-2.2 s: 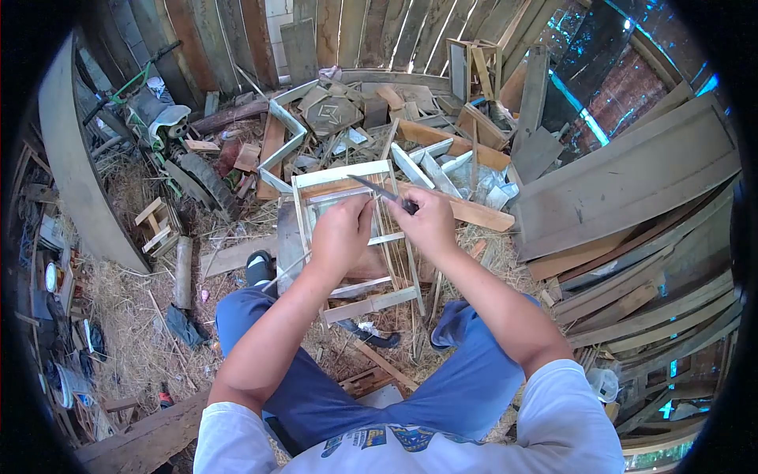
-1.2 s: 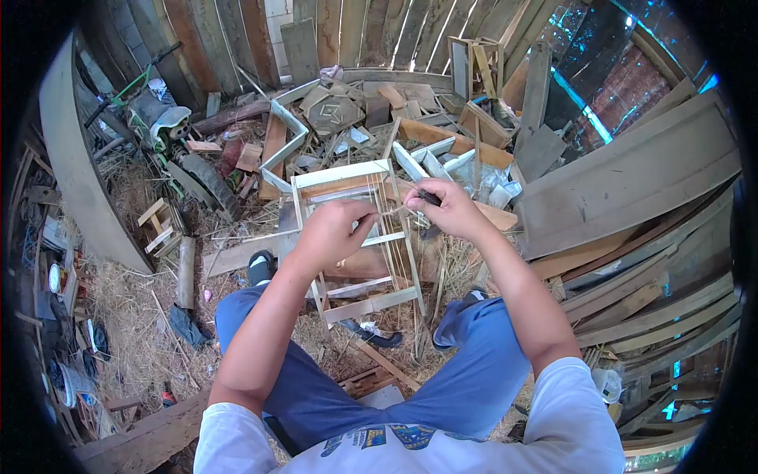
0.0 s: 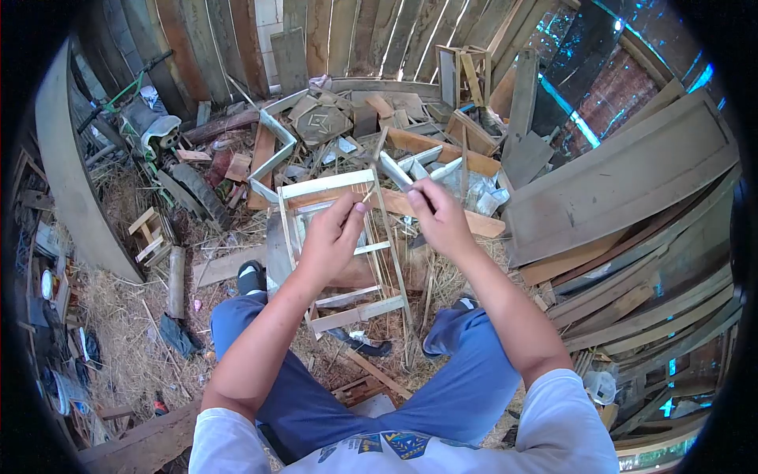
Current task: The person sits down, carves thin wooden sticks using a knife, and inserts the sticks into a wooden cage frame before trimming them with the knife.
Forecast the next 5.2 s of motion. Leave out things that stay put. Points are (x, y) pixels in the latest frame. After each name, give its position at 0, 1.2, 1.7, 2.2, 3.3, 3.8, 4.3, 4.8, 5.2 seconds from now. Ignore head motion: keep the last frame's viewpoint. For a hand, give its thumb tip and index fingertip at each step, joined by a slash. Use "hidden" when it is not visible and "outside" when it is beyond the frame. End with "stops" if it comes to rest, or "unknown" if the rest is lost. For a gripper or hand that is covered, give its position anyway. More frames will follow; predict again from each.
knife with black handle: (417, 192) (366, 208) (480, 160) (367, 195) (375, 223) (377, 229) (454, 165) (385, 222) (374, 221)
thin wooden stick: (338, 231) (338, 247) (325, 263) (323, 244) (343, 259) (350, 261) (361, 290) (344, 257) (347, 262)
left hand: (363, 208)/(362, 213) (367, 217)/(364, 221) (355, 227)/(360, 238) (342, 206)/(348, 218) (367, 226)/(369, 240) (373, 235)/(375, 247) (391, 266)/(391, 276) (363, 225)/(372, 236) (368, 230)/(374, 239)
right hand: (412, 193)/(414, 193) (386, 216)/(399, 214) (465, 163)/(462, 168) (383, 215)/(396, 216) (389, 221)/(400, 225) (389, 208)/(403, 225) (446, 169)/(446, 175) (387, 207)/(397, 218) (388, 212)/(397, 218)

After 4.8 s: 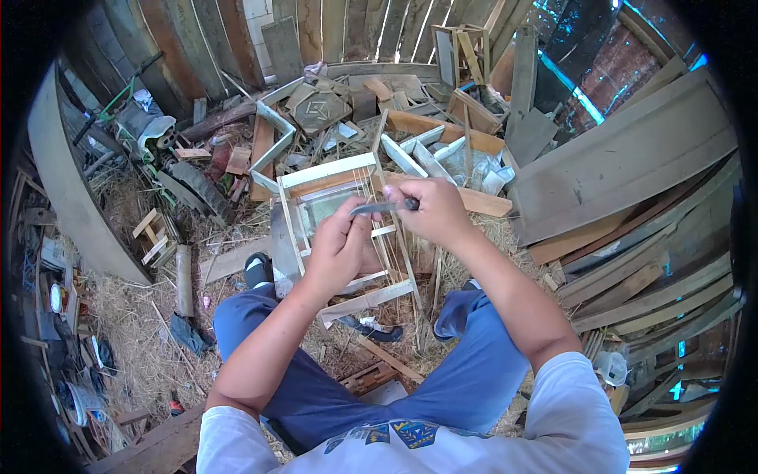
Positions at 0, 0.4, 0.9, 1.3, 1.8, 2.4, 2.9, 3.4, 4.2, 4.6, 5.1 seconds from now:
knife with black handle: (388, 206) (376, 205) (376, 208) (375, 206) (477, 136) (377, 203) (378, 204) (359, 187) (366, 197) (363, 202) (390, 192)
thin wooden stick: (347, 244) (351, 249) (350, 252) (350, 251) (371, 294) (342, 250) (348, 252) (340, 265) (340, 250) (341, 251) (347, 251)
left hand: (365, 211)/(375, 221) (371, 215)/(377, 224) (372, 216)/(377, 227) (373, 216)/(376, 229) (409, 265)/(413, 270) (364, 206)/(372, 218) (369, 210)/(377, 224) (354, 193)/(363, 210) (362, 205)/(371, 218) (365, 208)/(372, 223) (377, 227)/(380, 239)
right hand: (389, 191)/(400, 201) (390, 195)/(400, 201) (390, 198)/(399, 205) (392, 179)/(404, 198) (467, 146)/(468, 154) (393, 192)/(404, 202) (392, 188)/(403, 201) (388, 169)/(397, 183) (389, 186)/(401, 198) (390, 196)/(395, 200) (397, 184)/(401, 190)

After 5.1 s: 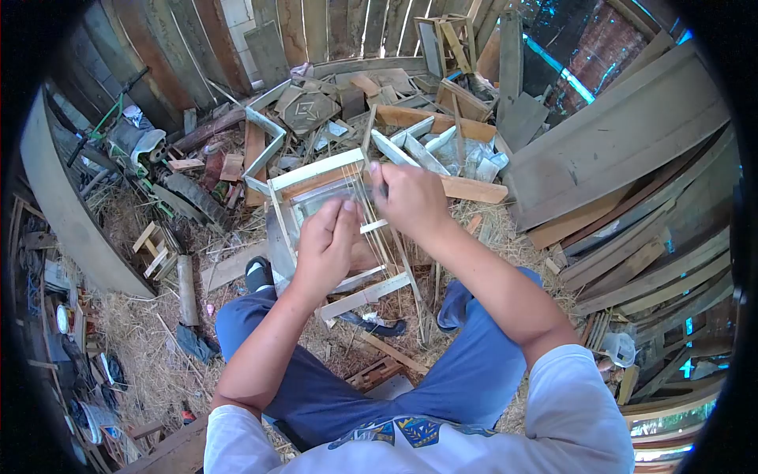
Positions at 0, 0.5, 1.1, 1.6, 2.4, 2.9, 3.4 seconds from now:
knife with black handle: (377, 185) (402, 165) (356, 197) (355, 197) (463, 121) (375, 182) (356, 196)
thin wooden stick: (335, 246) (318, 238) (331, 246) (332, 247) (346, 279) (335, 256) (338, 257)
left hand: (363, 221)/(368, 232) (332, 195)/(349, 202) (351, 202)/(362, 211) (354, 203)/(363, 210) (368, 235)/(373, 241) (351, 197)/(358, 202) (359, 203)/(361, 206)
right hand: (383, 177)/(388, 182) (399, 164)/(404, 172) (377, 182)/(387, 191) (376, 181)/(387, 189) (458, 143)/(457, 144) (391, 183)/(394, 181) (381, 186)/(388, 190)

